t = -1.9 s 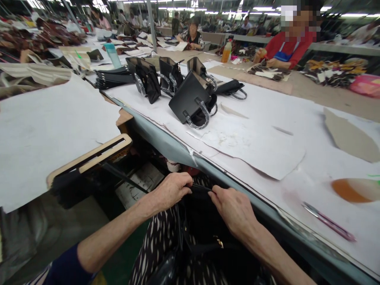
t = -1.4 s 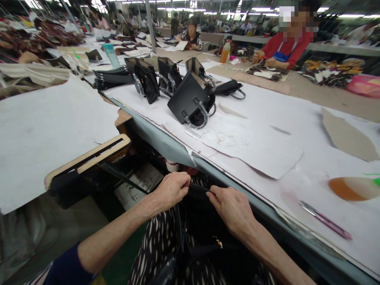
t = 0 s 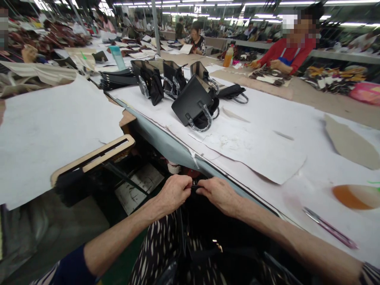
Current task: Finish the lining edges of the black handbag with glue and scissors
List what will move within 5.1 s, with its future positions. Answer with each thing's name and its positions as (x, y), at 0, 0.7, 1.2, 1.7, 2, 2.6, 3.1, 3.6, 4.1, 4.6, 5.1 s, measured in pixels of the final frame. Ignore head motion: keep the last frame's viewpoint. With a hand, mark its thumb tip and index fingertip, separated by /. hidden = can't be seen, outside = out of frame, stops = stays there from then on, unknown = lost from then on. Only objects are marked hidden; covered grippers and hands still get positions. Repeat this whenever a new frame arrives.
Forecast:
black handbag with gold hardware: (206, 233) (203, 234) (204, 233) (204, 233) (205, 235) (204, 233) (205, 237) (208, 229) (196, 196) (196, 237) (207, 261)
left hand: (186, 191)/(187, 193) (186, 192)/(189, 190) (187, 192)/(189, 191) (187, 194)/(192, 190) (191, 194)/(193, 194) (187, 189)/(190, 194) (187, 192)/(187, 197) (186, 201)/(192, 188) (155, 187)/(161, 189) (162, 206)/(167, 182) (175, 214)/(180, 212)
right hand: (200, 191)/(202, 194) (201, 189)/(203, 196) (202, 190)/(202, 196) (195, 189)/(196, 194) (197, 191)/(197, 193) (195, 190)/(197, 194) (190, 192)/(191, 191) (197, 191)/(191, 192) (214, 156)/(214, 160) (224, 206)/(229, 219) (231, 226)/(241, 242)

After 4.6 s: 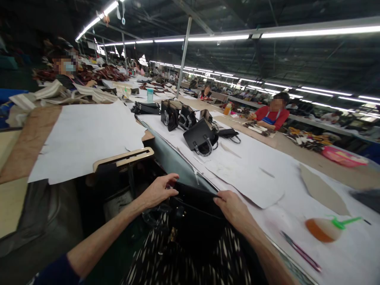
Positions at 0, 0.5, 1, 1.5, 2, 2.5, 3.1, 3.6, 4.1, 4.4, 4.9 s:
black handbag with gold hardware: (197, 218) (203, 235) (207, 227) (206, 226) (207, 226) (206, 227) (202, 230) (202, 228) (203, 223) (203, 222) (202, 225)
left hand: (177, 193)/(180, 180) (184, 201)/(187, 201) (190, 196)/(198, 195) (199, 203)/(200, 205) (198, 202)/(200, 205) (199, 201)/(202, 200) (201, 207)/(206, 195) (201, 207)/(206, 200) (202, 199)/(194, 199) (202, 198)/(195, 198) (198, 201)/(193, 199)
right hand: (217, 198)/(220, 208) (221, 216)/(227, 227) (217, 211)/(221, 218) (216, 209)/(221, 215) (216, 209)/(221, 215) (216, 210)/(222, 216) (211, 209)/(209, 213) (208, 209)/(207, 215) (209, 207)/(206, 213) (208, 200)/(215, 209) (205, 201)/(212, 209)

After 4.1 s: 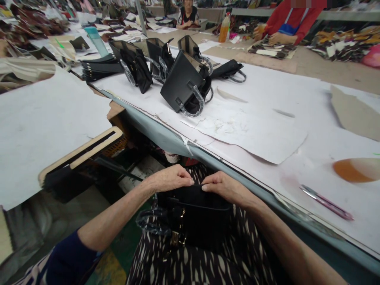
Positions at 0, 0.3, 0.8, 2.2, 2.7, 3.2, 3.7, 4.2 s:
black handbag with gold hardware: (197, 217) (197, 217) (196, 220) (191, 221) (191, 221) (190, 222) (186, 224) (169, 214)
left hand: (194, 184)/(182, 188) (193, 183)/(183, 187) (189, 186)/(181, 187) (167, 185)/(172, 188) (169, 187)/(172, 192) (169, 187)/(170, 194) (162, 194)/(163, 206) (142, 200)/(148, 212)
right hand: (205, 190)/(203, 196) (202, 183)/(213, 191) (198, 184)/(209, 192) (198, 184)/(208, 194) (197, 183)/(208, 193) (198, 182)/(204, 193) (197, 232)/(187, 219) (207, 193)/(200, 198)

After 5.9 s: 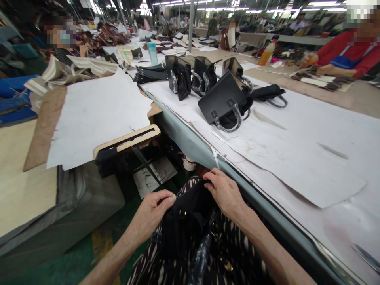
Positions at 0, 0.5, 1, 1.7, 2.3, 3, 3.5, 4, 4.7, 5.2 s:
black handbag with gold hardware: (190, 222) (187, 220) (187, 215) (198, 215) stops
left hand: (175, 197)/(177, 207) (175, 196)/(177, 200) (172, 190)/(176, 187) (186, 186)/(190, 187) (187, 187)/(192, 187) (186, 186)/(191, 187) (190, 185)/(193, 186) stops
right hand: (208, 184)/(204, 183) (205, 180)/(206, 185) (208, 183)/(209, 190) (225, 195)/(223, 203) (209, 190)/(208, 192) (210, 190)/(209, 197) (209, 184)/(209, 187) (208, 182)/(209, 185) (207, 181)/(208, 184) (207, 181)/(206, 181)

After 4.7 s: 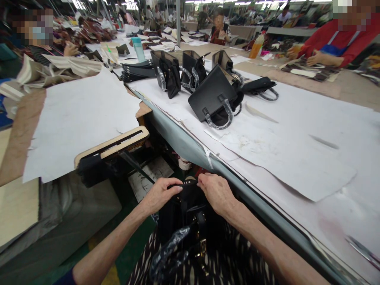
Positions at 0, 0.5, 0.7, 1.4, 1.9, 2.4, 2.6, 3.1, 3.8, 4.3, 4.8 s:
black handbag with gold hardware: (189, 220) (188, 220) (188, 221) (186, 223) (213, 241) (201, 251) (196, 254) (191, 248) (193, 245) (193, 247) (193, 249)
left hand: (182, 189)/(185, 189) (181, 190)/(185, 192) (179, 192)/(183, 194) (190, 191)/(185, 197) (174, 203)/(186, 200) (170, 219)/(179, 219) (168, 217)/(177, 218) (164, 210)/(173, 216) (175, 192)/(175, 199) (179, 192)/(176, 203) (178, 194)/(176, 202)
right hand: (200, 183)/(201, 186) (199, 183)/(199, 182) (198, 184)/(199, 188) (180, 270)/(177, 250) (279, 267)/(262, 272) (251, 255)/(228, 255) (211, 211)/(201, 202) (190, 192)/(188, 193) (187, 192)/(187, 193) (185, 191)/(183, 192) (185, 193)/(183, 195)

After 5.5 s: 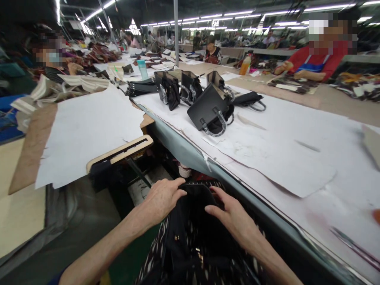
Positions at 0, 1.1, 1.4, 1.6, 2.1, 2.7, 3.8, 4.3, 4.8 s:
black handbag with gold hardware: (196, 234) (204, 226) (203, 226) (203, 226) (193, 215) (190, 215) (190, 217) (173, 190) (186, 213)
left hand: (184, 192)/(185, 188) (192, 180)/(186, 187) (193, 181)/(187, 187) (192, 181)/(192, 184) (180, 178)/(180, 183) (178, 181)/(178, 186) (179, 177)/(179, 184) (134, 188)/(147, 183) (167, 207)/(169, 190)
right hand: (210, 205)/(208, 187) (226, 216)/(221, 203) (228, 223)/(228, 205) (228, 213)/(224, 207) (218, 188)/(219, 198) (210, 186)/(210, 192) (186, 227)/(188, 231) unknown

